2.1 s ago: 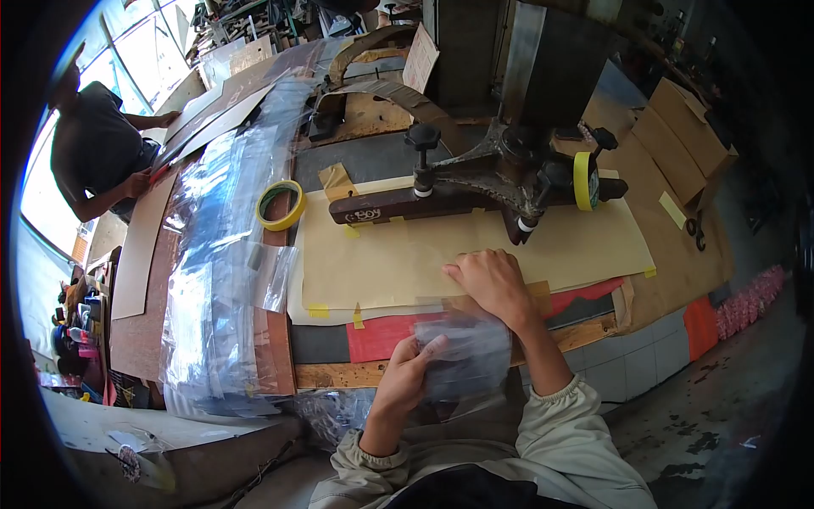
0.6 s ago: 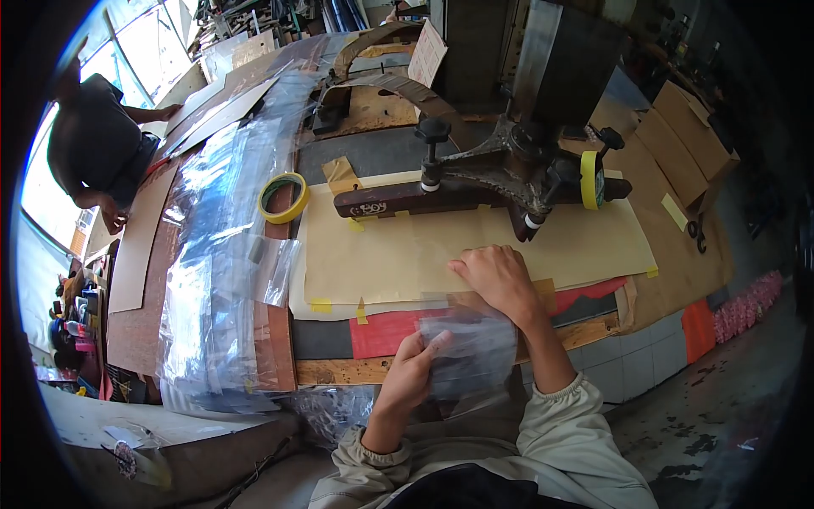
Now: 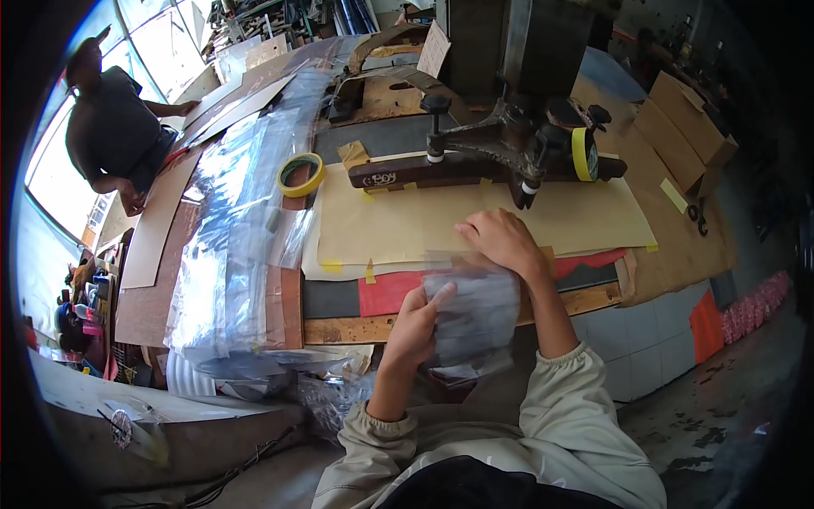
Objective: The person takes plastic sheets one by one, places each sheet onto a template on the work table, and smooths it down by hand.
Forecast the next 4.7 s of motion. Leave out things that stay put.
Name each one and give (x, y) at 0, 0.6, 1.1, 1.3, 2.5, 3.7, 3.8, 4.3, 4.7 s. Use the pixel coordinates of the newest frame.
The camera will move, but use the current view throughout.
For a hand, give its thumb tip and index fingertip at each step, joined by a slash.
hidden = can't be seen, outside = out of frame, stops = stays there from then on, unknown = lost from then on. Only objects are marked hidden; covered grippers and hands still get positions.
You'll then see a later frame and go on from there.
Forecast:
stack of clear plastic sheets: (473, 313) (473, 325) (476, 334) (467, 337) (505, 453) (509, 410) stops
clear plastic sheet: hidden hidden hidden hidden (512, 390) (499, 320) stops
left hand: (452, 284)/(464, 282) (452, 292)/(464, 286) (452, 319)/(463, 312) (445, 335)/(455, 326) (446, 481)/(500, 473) (502, 415)/(524, 393) (502, 414)/(523, 393) (503, 416)/(523, 396) (502, 418)/(522, 401)
right hand: (462, 226)/(473, 230) (474, 231)/(487, 237) (472, 249)/(487, 252) (504, 266)/(509, 281) (520, 359)/(483, 332) (482, 271)/(485, 247) (482, 276)/(484, 252) (482, 269)/(491, 246) (482, 268)/(485, 246)

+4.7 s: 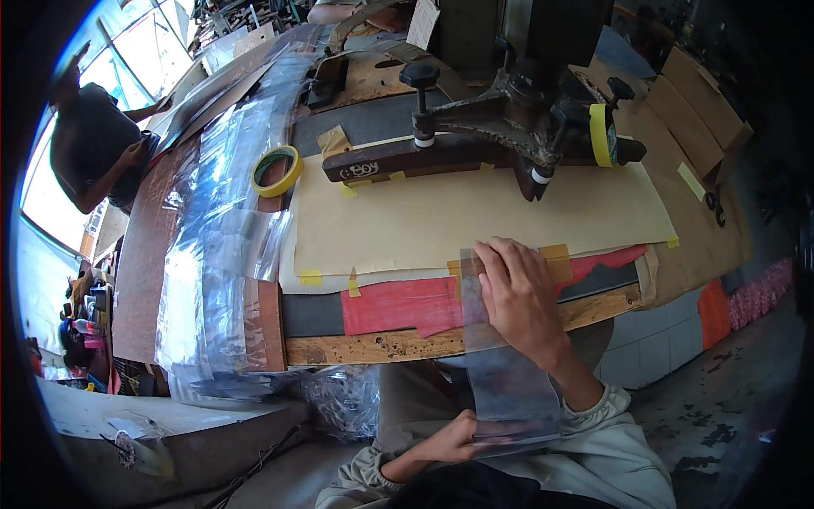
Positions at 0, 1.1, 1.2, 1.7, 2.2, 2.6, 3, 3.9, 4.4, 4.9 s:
left hand: (507, 445)/(530, 425) (496, 445)/(516, 429) (496, 446)/(515, 429) (492, 442)/(511, 429) (493, 445)/(512, 429) (502, 440)/(528, 419) (502, 440)/(522, 417) (497, 436)/(513, 423) (497, 436)/(517, 421) (494, 437)/(511, 424)

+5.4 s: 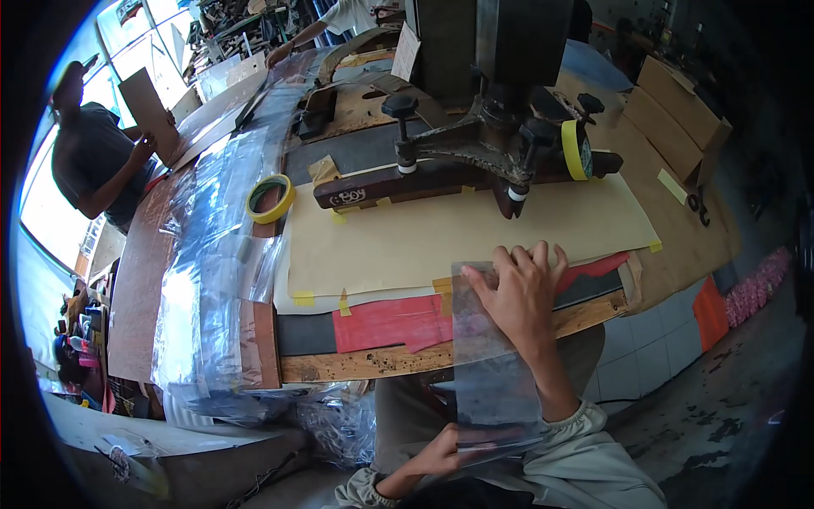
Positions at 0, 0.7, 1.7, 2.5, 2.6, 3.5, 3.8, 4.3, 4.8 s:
stack of clear plastic sheets: (499, 440) hidden (485, 395) (477, 405) (474, 397) (470, 361) stops
clear plastic sheet: (493, 346) (496, 446) (481, 332) (466, 318) (465, 316) (465, 292) stops
right hand: (476, 272)/(500, 262) (462, 441)/(461, 430) (444, 310)/(452, 257) (419, 297)/(431, 243) (420, 297)/(430, 244) (424, 272)/(441, 229) (423, 270)/(439, 223) (427, 269)/(441, 223) (429, 273)/(443, 228)

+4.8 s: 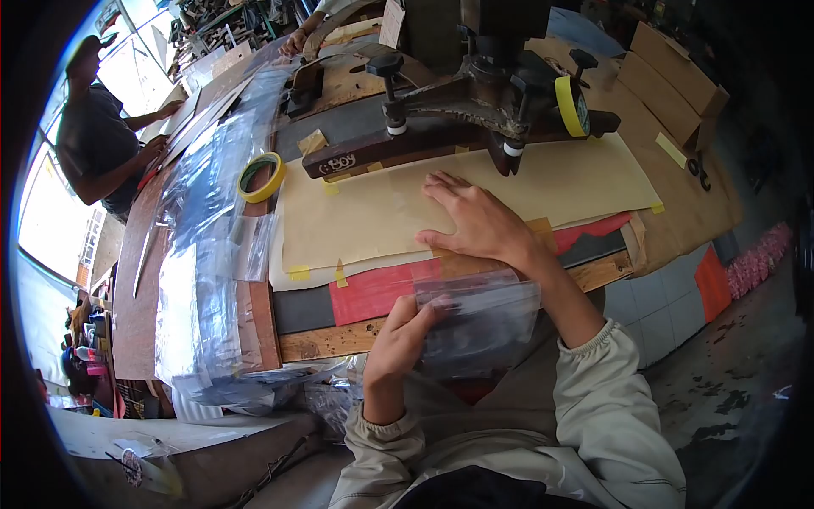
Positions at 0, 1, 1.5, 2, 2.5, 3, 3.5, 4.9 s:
left hand: (436, 308)/(447, 296) (428, 308)/(439, 295) (440, 303)/(455, 299) (437, 310)/(453, 302) (445, 307)/(441, 325) (444, 307)/(437, 330) (442, 307)/(435, 332) (438, 311)/(451, 308)
right hand: (425, 236)/(437, 191) (425, 233)/(434, 190) (426, 222)/(437, 192) (426, 224)/(449, 225) stops

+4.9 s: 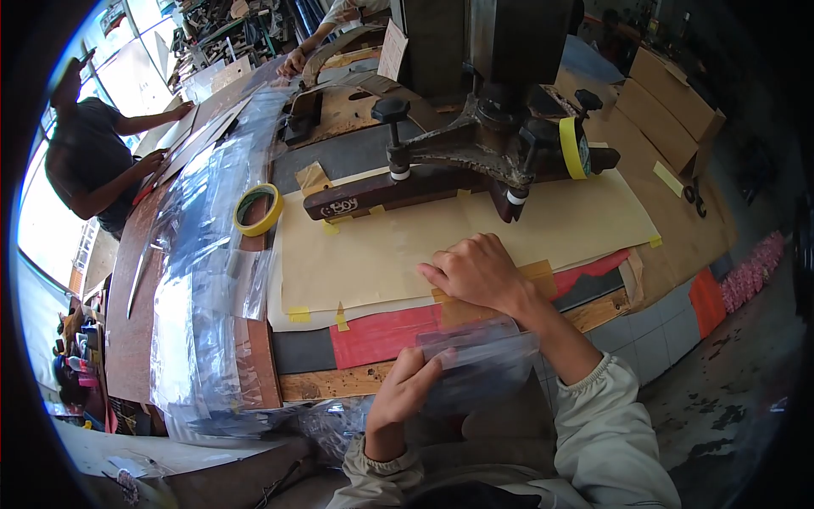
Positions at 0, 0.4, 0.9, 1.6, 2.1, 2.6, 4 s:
stack of clear plastic sheets: (476, 364) (478, 366) (484, 391) (489, 451) (484, 444) stops
clear plastic sheet: (464, 296) (466, 295) (469, 306) (461, 323) (461, 329) (461, 329) (456, 343)
left hand: (439, 357)/(452, 353) (447, 354)/(440, 369) (455, 384)/(469, 371) (455, 453)/(472, 435) (447, 452)/(462, 435) (456, 454)/(465, 439) (452, 443)/(469, 424)
right hand: (426, 269)/(450, 271) (428, 269)/(450, 271) (433, 283)/(446, 283) (437, 273)/(432, 232) (436, 276)/(440, 253) (438, 272)/(443, 240) (473, 340)/(473, 310)

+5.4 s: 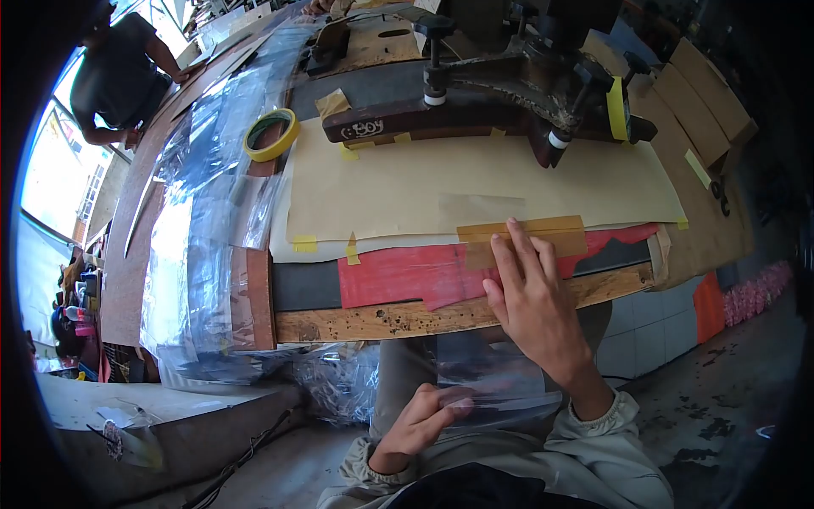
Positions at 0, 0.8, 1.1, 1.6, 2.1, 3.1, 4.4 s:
stack of clear plastic sheets: (496, 405) (503, 341) (504, 314) (508, 301) (500, 295) (495, 294) (498, 285)
clear plastic sheet: (487, 282) (467, 231) (464, 207) (465, 199) (462, 197) (458, 192) (460, 187)
left hand: (461, 407)/(480, 387) (463, 353)/(469, 315) (461, 298)/(473, 285) (460, 271)/(473, 264) (458, 291)/(470, 276) (448, 279)/(474, 279) (454, 281)/(480, 271)
right hand: (491, 283)/(504, 242) (480, 222)/(482, 191) (476, 206)/(473, 175) (475, 190)/(478, 167) (472, 188)/(477, 163) (471, 180)/(475, 156) (479, 171)/(477, 147)

